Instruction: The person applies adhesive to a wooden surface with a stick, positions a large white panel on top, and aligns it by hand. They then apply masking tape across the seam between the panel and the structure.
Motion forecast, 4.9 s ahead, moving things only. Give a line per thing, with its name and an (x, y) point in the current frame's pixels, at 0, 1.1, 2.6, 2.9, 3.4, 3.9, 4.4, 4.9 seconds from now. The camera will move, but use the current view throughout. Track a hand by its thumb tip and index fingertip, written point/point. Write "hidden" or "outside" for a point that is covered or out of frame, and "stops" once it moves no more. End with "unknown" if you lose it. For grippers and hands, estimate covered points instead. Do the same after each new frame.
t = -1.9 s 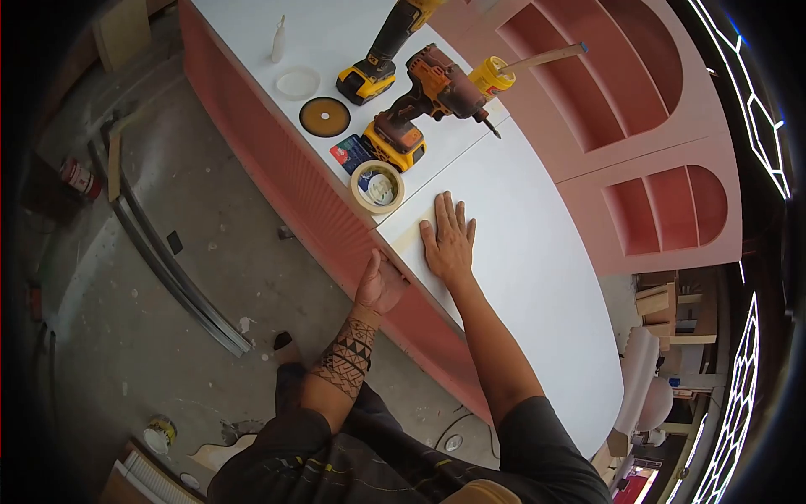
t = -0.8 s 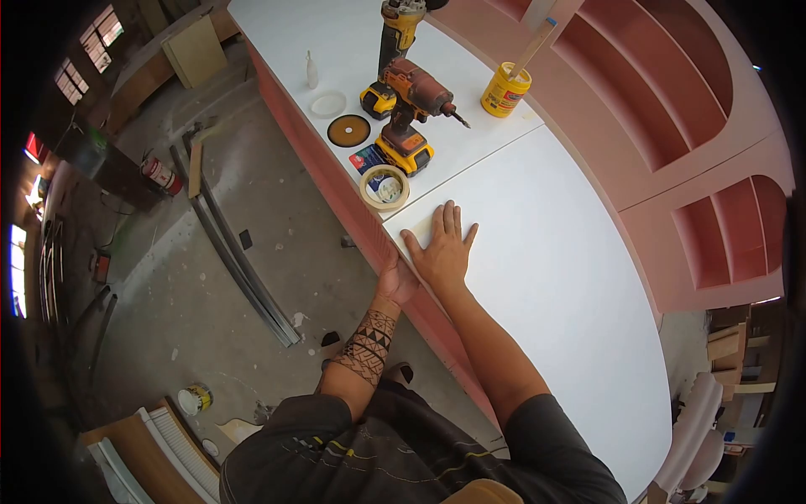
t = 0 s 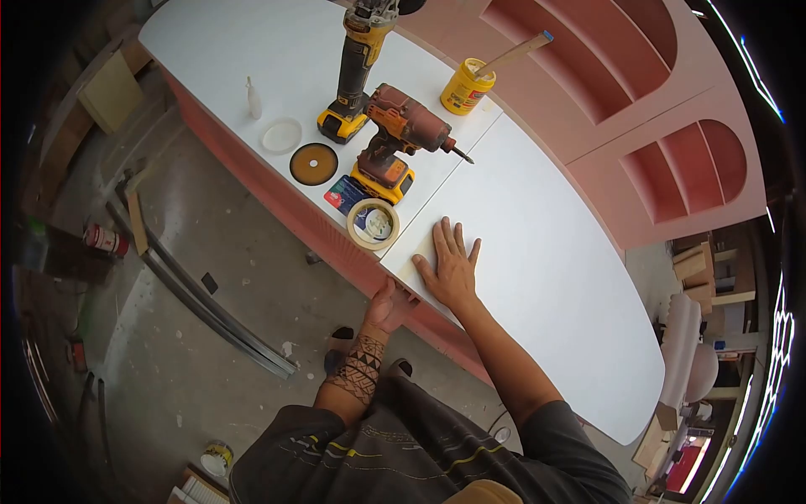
roll of masking tape: (373, 224) (373, 224) (575, 493) (584, 490) (586, 502) outside (594, 498) (604, 485)
left hand: (385, 275)/(406, 261) (352, 247)/(363, 229) (586, 492)/(592, 489) (599, 492)/(604, 491) (595, 501)/(603, 503) outside (602, 498)/(608, 496) (612, 485)/(615, 483)
right hand: (416, 258)/(442, 225) (426, 280)/(455, 253) (576, 503)/(578, 503) (588, 495)/(591, 495) (590, 503)/(592, 503) outside (598, 503)/(602, 499) (608, 490)/(612, 485)

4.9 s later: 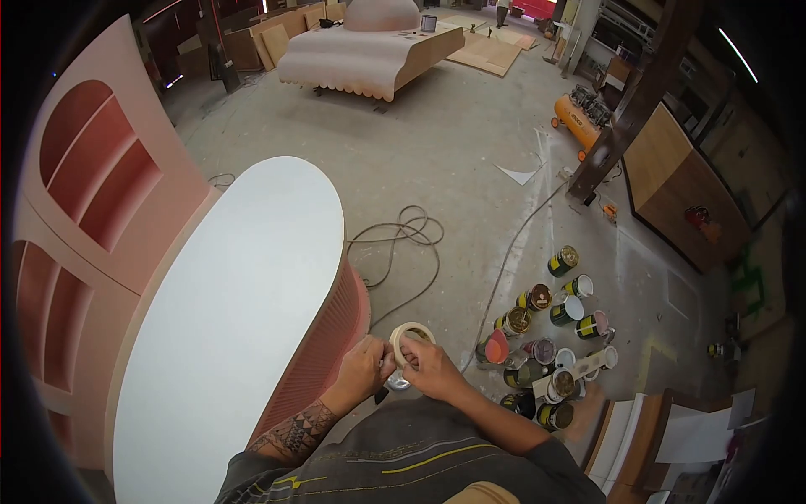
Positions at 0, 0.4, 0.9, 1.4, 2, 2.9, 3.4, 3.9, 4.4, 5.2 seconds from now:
roll of masking tape: (412, 344) (390, 344) (371, 344) (362, 383) (322, 420) (353, 399) (408, 430) (341, 447) (295, 205) (300, 205)
left hand: (393, 357)/(386, 351) (383, 350)/(375, 347) (376, 347)/(356, 347) (381, 382)/(373, 386) (326, 415)/(334, 420) (351, 390)/(361, 394) (405, 424)/(414, 422) (333, 444)/(335, 432) (327, 259)/(303, 254) (247, 309)/(225, 315)
right hand: (406, 365)/(401, 342) (394, 349)/(390, 338) (369, 334)/(370, 333) (353, 360)/(350, 355) (295, 369)/(268, 357) (276, 342)/(252, 327) (297, 190)/(295, 166) (332, 411)/(304, 408) (294, 200)/(290, 214) (297, 200)/(291, 213)

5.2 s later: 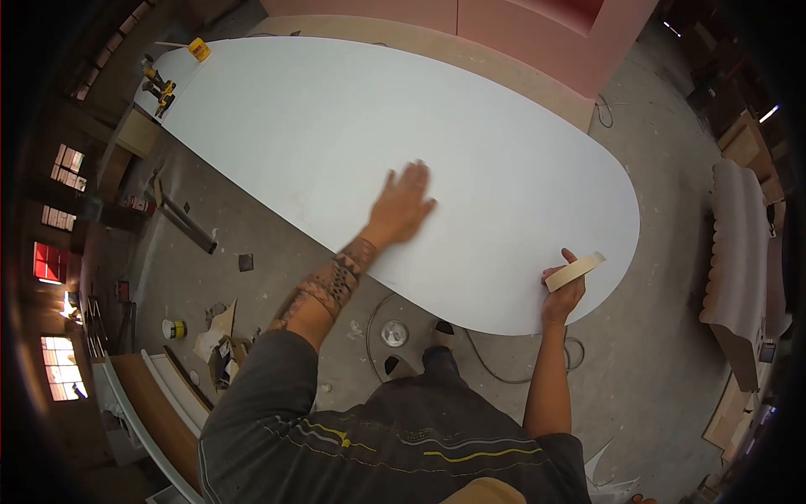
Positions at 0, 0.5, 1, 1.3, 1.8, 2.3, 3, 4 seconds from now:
roll of masking tape: (573, 272) (571, 272) (573, 269) (587, 272) (578, 266) (511, 241) (241, 369) (261, 401)
left hand: (426, 200)/(415, 168) (465, 276)/(454, 233) (390, 204)/(361, 174) (544, 265)/(542, 223) (212, 251)/(195, 253) (249, 353)/(258, 351) (251, 403)/(242, 389) (269, 430)/(262, 420)
right hand: (579, 267)/(565, 251) (578, 267)/(565, 250) (575, 264)/(566, 248) (578, 265)/(575, 248) (577, 263)/(570, 245) (504, 247)/(498, 223) (250, 358)/(247, 336) (250, 368)/(258, 363)

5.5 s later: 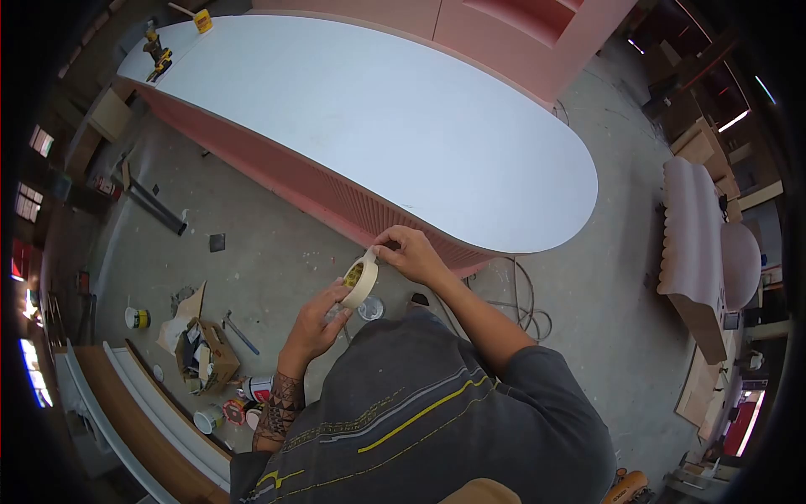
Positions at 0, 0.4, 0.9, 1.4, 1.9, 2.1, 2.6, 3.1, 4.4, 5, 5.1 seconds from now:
roll of masking tape: (359, 281) (394, 266) (429, 240) (429, 244) (428, 242) (429, 239) (424, 240) (415, 248) (417, 257) stops
left hand: (349, 312)/(350, 293) (396, 279)/(388, 273) (438, 236)/(425, 250) (442, 230)/(425, 251) (435, 233)/(419, 249) (438, 231)/(419, 246) (433, 234)/(416, 246) (426, 240)/(408, 251) (429, 236)/(420, 256) stops
right hand: (378, 252)/(379, 246) (431, 218)/(434, 217) (475, 172)/(478, 175) (471, 166)/(473, 169) (469, 166)/(472, 168) (470, 165)/(473, 167) (470, 165)/(474, 167) (468, 167)/(475, 168) (446, 189)/(465, 165) stops

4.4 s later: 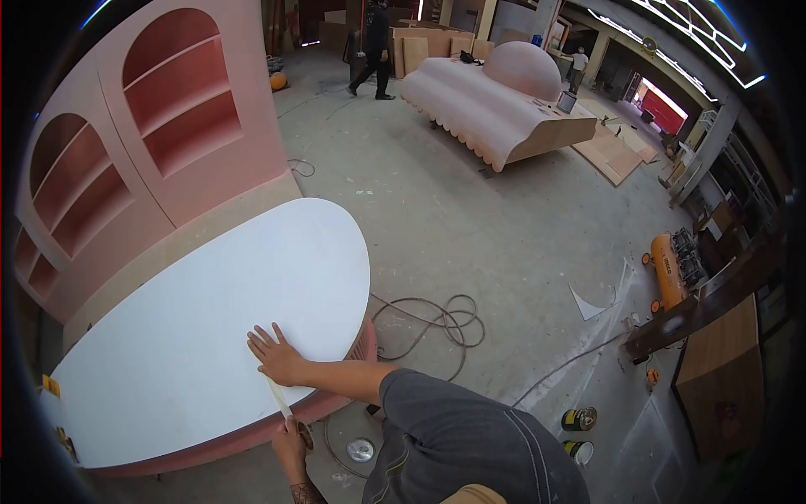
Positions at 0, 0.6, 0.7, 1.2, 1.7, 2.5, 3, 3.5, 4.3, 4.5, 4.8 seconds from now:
left hand: (287, 416)/(301, 431) (287, 416)/(301, 431) (288, 416)/(301, 431) (289, 419)/(301, 432) (292, 427)/(302, 436) (298, 435)/(297, 431) stops
right hand: (260, 372)/(250, 342) (261, 377)/(251, 342) (259, 376)/(251, 341) (275, 401)/(261, 362) (263, 386)/(251, 342) (273, 396)/(260, 354) (260, 380)/(252, 341) (281, 393)/(273, 372) (297, 387)/(300, 388) (298, 388)/(303, 388) (304, 407)/(308, 396)

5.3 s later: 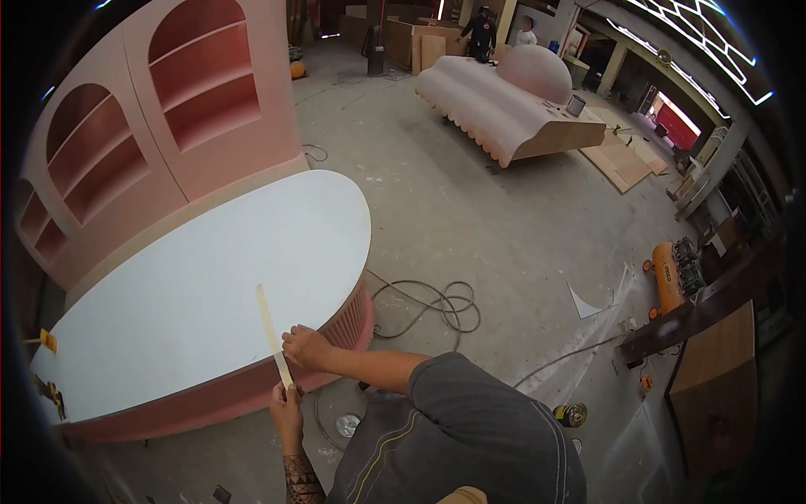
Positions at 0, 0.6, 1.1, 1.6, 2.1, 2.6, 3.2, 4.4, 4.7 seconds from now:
left hand: (291, 385)/(294, 382) (283, 381)/(282, 380) (282, 377)/(280, 363) (283, 378)/(287, 367) (284, 378)/(287, 369) (286, 379)/(289, 369) (285, 378)/(284, 371) (284, 380)/(284, 376) (284, 382)/(283, 378)
right hand: (290, 351)/(292, 348) (285, 351)/(289, 349) (291, 347)/(290, 347) (288, 350)/(289, 348) (287, 350)/(288, 348) (290, 350)/(290, 347) (291, 348)/(275, 336) (260, 329)/(256, 297) (252, 320)/(252, 286)

